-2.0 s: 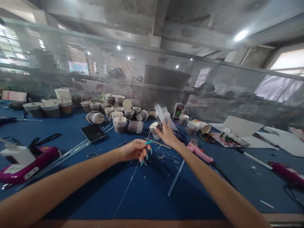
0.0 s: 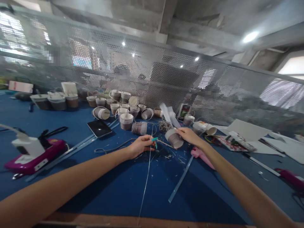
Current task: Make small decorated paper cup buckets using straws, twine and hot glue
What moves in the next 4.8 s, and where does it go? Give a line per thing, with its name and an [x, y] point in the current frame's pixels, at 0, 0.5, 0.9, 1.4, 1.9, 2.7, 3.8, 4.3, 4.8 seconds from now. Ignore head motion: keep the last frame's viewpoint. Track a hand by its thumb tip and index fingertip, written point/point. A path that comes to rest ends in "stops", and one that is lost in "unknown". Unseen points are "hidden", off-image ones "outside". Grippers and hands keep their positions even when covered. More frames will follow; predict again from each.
twine-wrapped paper cup: [174, 138] [166, 141] [166, 149] stops
pink hot glue gun: [201, 156] [201, 156] [201, 156] [201, 156] [201, 156] [199, 153] [182, 139] stops
thin straw: [148, 174] [151, 174] [152, 176] [154, 174] [151, 161] [146, 174] [146, 181] stops
long piece of twine: [116, 148] [116, 148] [117, 148] [115, 148] [102, 150] [116, 148] [119, 148] stops
short piece of twine: hidden [164, 117] [154, 104] [160, 124] [156, 117] hidden hidden hidden hidden
left hand: [155, 141]/[152, 143] [157, 143]/[154, 144] [159, 148]/[155, 149] [154, 140]/[149, 143] [142, 127]/[140, 130] [155, 140]/[150, 144] [159, 147]/[154, 150] stops
right hand: [174, 128]/[180, 137] [171, 98]/[173, 106] [156, 75]/[158, 82] [160, 123]/[161, 119] [156, 114]/[156, 111] [202, 161]/[203, 154] [181, 137]/[177, 146] stops

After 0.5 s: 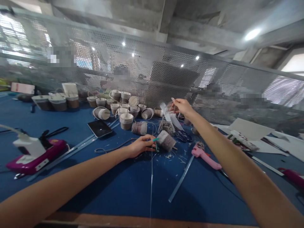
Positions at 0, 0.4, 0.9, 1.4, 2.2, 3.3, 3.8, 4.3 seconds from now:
twine-wrapped paper cup: [166, 141] [166, 149] stops
pink hot glue gun: [204, 156] [204, 156] [204, 156] [204, 156] [200, 152] [182, 139] stops
thin straw: [152, 174] [153, 175] [152, 173] [150, 160] [145, 173] [148, 179] stops
long piece of twine: [116, 148] [117, 148] [116, 148] [102, 149] [116, 148] [119, 147] stops
short piece of twine: [164, 117] [154, 103] [161, 123] [157, 116] hidden hidden hidden hidden
left hand: [157, 142]/[154, 143] [159, 147]/[156, 148] [154, 140]/[149, 143] [142, 126]/[140, 129] [155, 140]/[150, 144] [159, 147]/[155, 149] stops
right hand: [171, 97]/[174, 106] [156, 74]/[158, 81] [161, 122]/[161, 118] [156, 113]/[157, 111] [203, 160]/[204, 154] [181, 137]/[177, 145] stops

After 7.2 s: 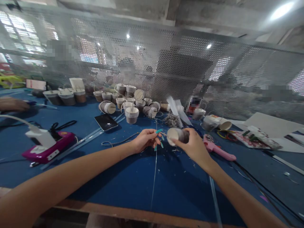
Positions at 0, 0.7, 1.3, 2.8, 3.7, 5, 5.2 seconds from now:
twine-wrapped paper cup: [177, 137] [176, 128] stops
thin straw: [156, 163] [167, 136] [192, 111] [191, 128] [190, 129] [182, 136] [181, 137]
long piece of twine: [121, 141] [146, 136] [144, 147] [146, 148] [146, 145] [147, 135] [148, 131]
left hand: [160, 133]/[160, 137] [154, 117]/[158, 118] [147, 141]/[149, 137] [152, 139]/[148, 128] [148, 131]/[150, 129] [152, 134]/[151, 127] [152, 134]/[150, 125]
right hand: [173, 138]/[183, 130] [168, 141]/[163, 145] [198, 123]/[194, 131] [193, 132]/[190, 137] [192, 133]/[189, 137] [189, 139]/[184, 140] [187, 140]/[183, 140]

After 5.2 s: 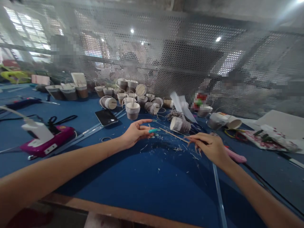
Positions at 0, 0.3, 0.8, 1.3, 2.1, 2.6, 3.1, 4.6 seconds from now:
left hand: [153, 131]/[151, 122] [154, 135]/[153, 124] [153, 136]/[155, 128] [153, 136]/[156, 129] [154, 138]/[155, 125] [154, 137]/[154, 124] [153, 136]/[154, 124] [152, 135]/[152, 122]

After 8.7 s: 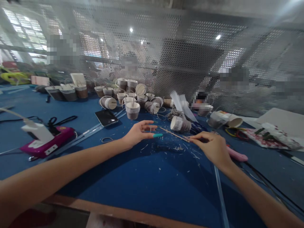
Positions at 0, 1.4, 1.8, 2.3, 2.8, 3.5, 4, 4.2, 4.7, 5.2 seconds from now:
thin straw: [185, 137] [169, 126] [173, 131] [170, 132] stops
long piece of twine: [151, 129] [144, 123] [144, 135] [157, 129] [157, 129] [157, 129] [157, 130] [156, 131] stops
left hand: [155, 136]/[154, 123] [138, 120]/[150, 115] [144, 124]/[153, 120] [150, 131]/[156, 127] [151, 131]/[154, 128] [152, 132]/[155, 125] [152, 132]/[156, 126] [154, 136]/[157, 124] [158, 139]/[156, 124] [159, 141]/[157, 126]
right hand: [189, 138]/[190, 139] [176, 127]/[172, 130] [181, 132]/[176, 133] [180, 135]/[175, 135] [180, 135]/[175, 135] [180, 134]/[175, 135] [180, 134]/[175, 136] [180, 134]/[176, 135] [178, 135]/[175, 136] [178, 135]/[175, 137]

